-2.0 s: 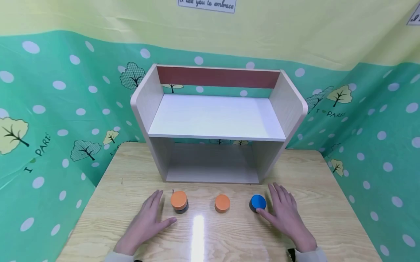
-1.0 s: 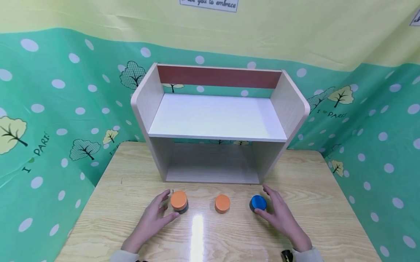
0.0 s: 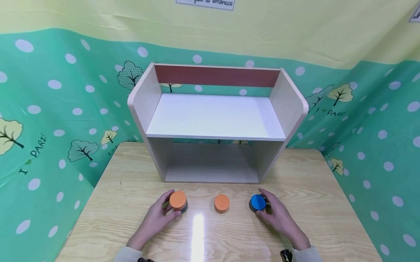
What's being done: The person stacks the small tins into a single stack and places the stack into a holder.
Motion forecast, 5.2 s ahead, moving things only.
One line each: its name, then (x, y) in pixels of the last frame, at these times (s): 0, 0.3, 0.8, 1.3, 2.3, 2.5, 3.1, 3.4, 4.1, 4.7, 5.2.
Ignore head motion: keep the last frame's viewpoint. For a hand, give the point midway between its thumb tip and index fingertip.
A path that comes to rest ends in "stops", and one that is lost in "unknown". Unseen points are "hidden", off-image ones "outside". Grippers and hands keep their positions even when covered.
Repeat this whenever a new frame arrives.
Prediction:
blue round tin: (257, 203) (257, 203) (257, 203) (254, 201) (246, 195) (244, 194) (236, 193) (233, 192) (222, 190) (215, 190) (205, 190)
right hand: (257, 202) (257, 201) (256, 202) (254, 199) (245, 193) (243, 192) (236, 190) (231, 190) (221, 189) (213, 189) (202, 188)

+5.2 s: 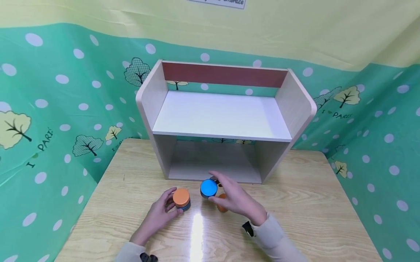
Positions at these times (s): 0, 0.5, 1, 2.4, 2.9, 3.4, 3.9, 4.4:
blue round tin: (209, 188) (196, 189) (186, 192) (180, 194) stops
right hand: (206, 187) (193, 187) (182, 189) (176, 191) (190, 188) (207, 188) (220, 190) (225, 193)

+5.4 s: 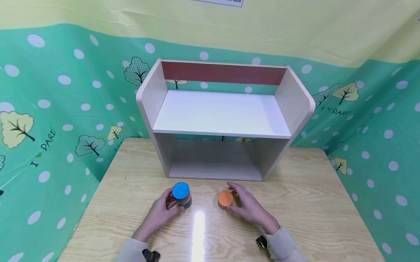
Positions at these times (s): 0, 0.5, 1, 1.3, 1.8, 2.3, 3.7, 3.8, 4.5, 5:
orange round tin: (225, 199) (225, 199) (225, 198) (226, 198) (226, 199) (225, 197) (219, 189) (218, 189) (210, 183) (202, 180)
right hand: (226, 197) (224, 197) (224, 197) (224, 197) (224, 197) (224, 195) (218, 187) (217, 187) (208, 181) (200, 178)

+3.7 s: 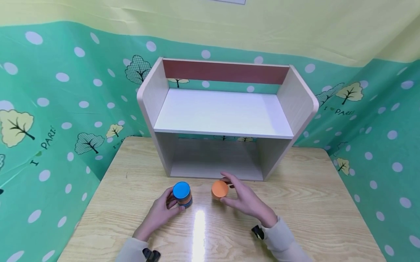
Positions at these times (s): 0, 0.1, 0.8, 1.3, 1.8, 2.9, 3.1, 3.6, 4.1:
orange round tin: (220, 190) (219, 189) (211, 184) (203, 181) (192, 181) (180, 186) stops
right hand: (219, 187) (218, 187) (209, 181) (201, 178) (190, 178) (175, 183) (175, 183) (175, 184) (179, 184)

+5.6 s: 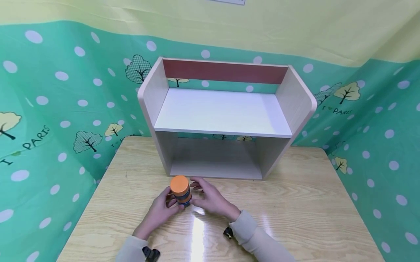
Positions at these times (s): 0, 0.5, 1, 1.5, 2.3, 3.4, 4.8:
orange and blue pair of tins: (184, 202) (184, 202) (184, 202) (184, 202) (184, 202) (205, 198) (223, 196)
blue round tin: (182, 196) (182, 196) (182, 196) (182, 196) (182, 196) (205, 192) (225, 189)
orange round tin: (180, 186) (180, 186) (180, 186) (180, 186) (180, 186) (204, 181) (225, 178)
left hand: (179, 198) (178, 198) (178, 197) (177, 197) (180, 195) (199, 193) (219, 190)
right hand: (186, 191) (183, 193) (182, 193) (182, 194) (184, 193) (204, 191) (223, 190)

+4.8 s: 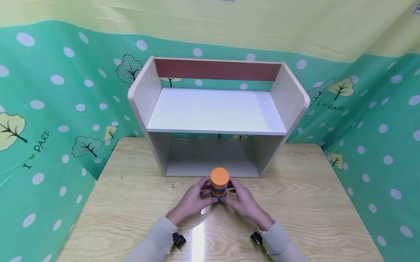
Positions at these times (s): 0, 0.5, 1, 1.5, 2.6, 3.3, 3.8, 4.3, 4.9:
orange and blue pair of tins: (219, 196) (218, 194) (217, 190) (216, 187) (217, 176) (218, 170) (218, 163) (219, 153) (219, 139)
blue round tin: (219, 189) (218, 188) (217, 184) (216, 178) (217, 166) (218, 158) (219, 150) (221, 139) (221, 123)
orange round tin: (220, 178) (218, 175) (218, 171) (216, 165) (219, 151) (219, 142) (222, 133) (223, 120) (224, 102)
left hand: (215, 190) (213, 188) (212, 184) (210, 180) (210, 170) (211, 163) (212, 156) (212, 145) (213, 131)
right hand: (219, 190) (219, 188) (218, 185) (217, 180) (219, 171) (221, 164) (222, 158) (223, 147) (223, 134)

